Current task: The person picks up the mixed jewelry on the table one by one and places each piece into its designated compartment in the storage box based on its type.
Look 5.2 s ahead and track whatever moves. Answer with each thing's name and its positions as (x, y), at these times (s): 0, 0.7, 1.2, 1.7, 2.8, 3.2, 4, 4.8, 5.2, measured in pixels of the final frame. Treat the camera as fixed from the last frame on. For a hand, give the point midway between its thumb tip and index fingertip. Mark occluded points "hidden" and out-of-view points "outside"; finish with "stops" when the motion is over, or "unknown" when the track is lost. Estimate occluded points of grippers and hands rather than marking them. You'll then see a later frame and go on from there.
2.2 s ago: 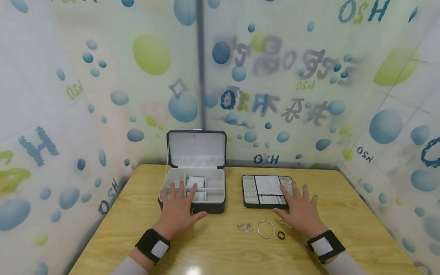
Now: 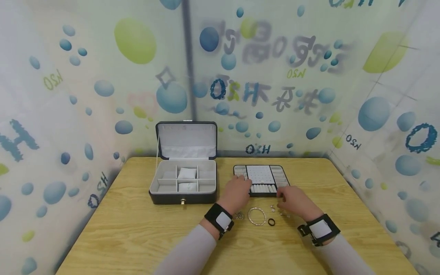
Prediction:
small silver earring: (282, 214) hidden hidden hidden hidden hidden hidden (271, 172) (272, 173)
right hand: (275, 202) (277, 209) (276, 212) (276, 211) (274, 212) (272, 208) (267, 195) (268, 174) (270, 173)

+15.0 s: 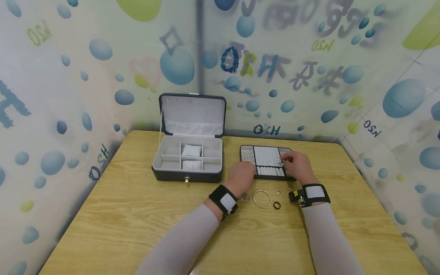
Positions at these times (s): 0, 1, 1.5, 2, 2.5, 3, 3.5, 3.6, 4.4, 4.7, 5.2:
small silver earring: (278, 192) (278, 192) hidden hidden hidden hidden (273, 178) (273, 177) (269, 175) (272, 169) (274, 158)
right hand: (280, 160) (275, 179) (272, 190) (272, 191) (271, 190) (270, 186) (270, 176) (270, 174) (267, 170) (270, 166) (271, 156)

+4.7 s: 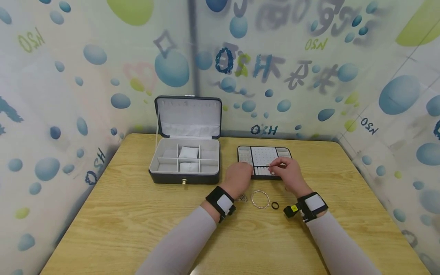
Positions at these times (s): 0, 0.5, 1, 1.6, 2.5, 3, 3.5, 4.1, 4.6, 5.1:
small silver earring: (269, 169) (272, 158) (270, 158) (269, 161) (267, 162) (267, 162) (267, 162) (267, 162) (270, 162) (271, 164)
right hand: (267, 166) (268, 156) (268, 159) (266, 161) (264, 162) (265, 161) (265, 161) (265, 161) (268, 160) (268, 162)

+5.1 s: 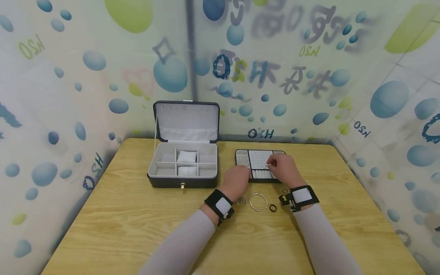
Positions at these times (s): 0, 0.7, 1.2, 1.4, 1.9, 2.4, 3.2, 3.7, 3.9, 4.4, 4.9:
black ring: (273, 208) (273, 208) (272, 209) (271, 209) hidden hidden hidden (270, 195) (272, 186) (273, 173) (273, 173)
right hand: (265, 165) (267, 194) (269, 205) (269, 207) (270, 207) (269, 206) (268, 205) (267, 195) (269, 186) (271, 178) (270, 176)

